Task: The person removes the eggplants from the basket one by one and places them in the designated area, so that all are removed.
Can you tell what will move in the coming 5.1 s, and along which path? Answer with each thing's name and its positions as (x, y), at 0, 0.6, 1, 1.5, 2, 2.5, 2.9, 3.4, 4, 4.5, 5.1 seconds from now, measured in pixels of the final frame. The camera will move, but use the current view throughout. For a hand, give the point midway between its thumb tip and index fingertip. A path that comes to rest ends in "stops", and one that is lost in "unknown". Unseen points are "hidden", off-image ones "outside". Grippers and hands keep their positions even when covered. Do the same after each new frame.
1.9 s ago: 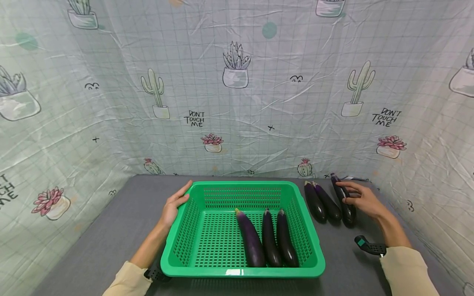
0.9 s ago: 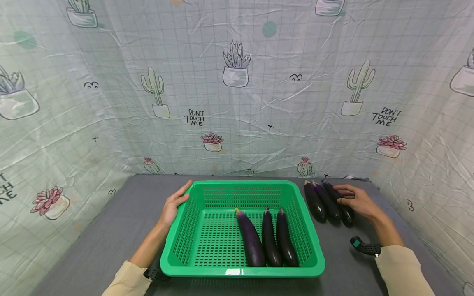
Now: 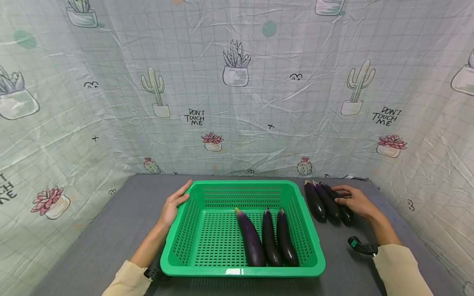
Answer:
right hand: (332, 196) (333, 195) (336, 186) (333, 173) (319, 171) (307, 175) (302, 176) (292, 181) (273, 191) (261, 200) (246, 207)

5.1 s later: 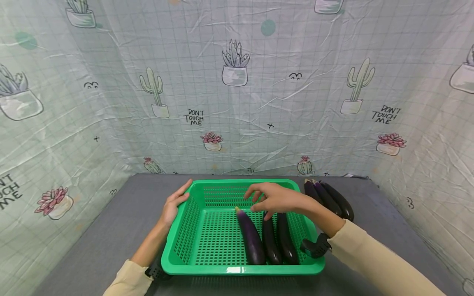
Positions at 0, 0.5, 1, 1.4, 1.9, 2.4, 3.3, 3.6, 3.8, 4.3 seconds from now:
purple eggplant with green stem: (250, 237) (250, 237) (250, 237) (250, 237) (248, 238) (248, 238) (245, 234) (248, 228) (250, 224) (254, 219)
right hand: (246, 206) (240, 211) (240, 219) (238, 225) (234, 231) (233, 235) (230, 227) (234, 220) (237, 218) (242, 212)

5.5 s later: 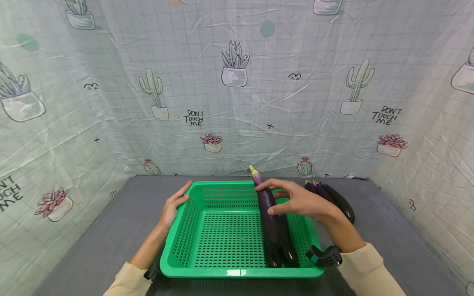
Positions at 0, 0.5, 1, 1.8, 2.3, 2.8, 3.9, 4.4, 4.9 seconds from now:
purple eggplant with green stem: (268, 208) (274, 206) (278, 204) (289, 199) (297, 195) (310, 191) (321, 188) (328, 187) (335, 185)
right hand: (260, 200) (266, 199) (271, 197) (284, 192) (292, 189) (305, 184) (315, 182) (322, 180) (330, 178)

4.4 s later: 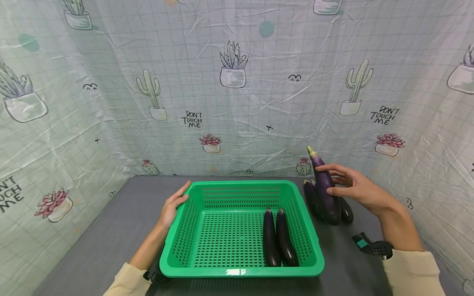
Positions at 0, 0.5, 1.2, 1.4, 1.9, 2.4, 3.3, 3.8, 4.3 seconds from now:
purple eggplant with green stem: (326, 187) (333, 185) (347, 185) (348, 185) (353, 187) (358, 191) (355, 198) (354, 200) (354, 202)
right hand: (320, 180) (328, 178) (341, 178) (343, 178) (346, 180) (350, 185) (351, 193) stops

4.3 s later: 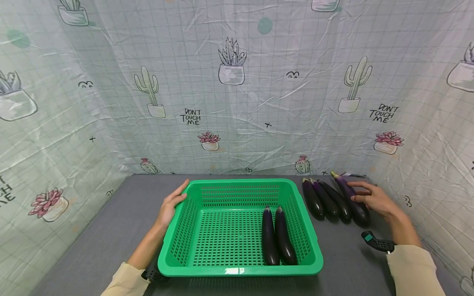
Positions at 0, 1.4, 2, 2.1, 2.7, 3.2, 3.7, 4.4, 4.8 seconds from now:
right hand: (350, 192) (351, 193) (352, 193) (353, 193) (352, 179) (342, 169) (331, 168) (307, 173) (299, 176)

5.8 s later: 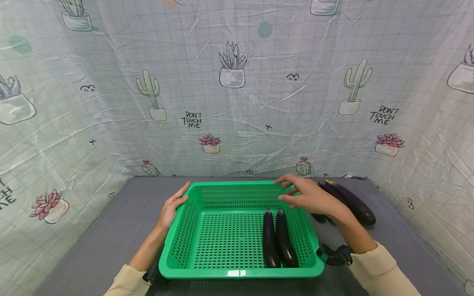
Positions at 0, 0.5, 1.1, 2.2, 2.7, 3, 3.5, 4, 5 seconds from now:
glossy dark eggplant: (270, 239) (270, 239) (270, 239) (265, 243) (266, 241) (266, 239) (265, 232) (265, 229) (270, 223)
right hand: (275, 192) (262, 203) (257, 215) (255, 232) (256, 227) (254, 223) (254, 217) (254, 214) (261, 208)

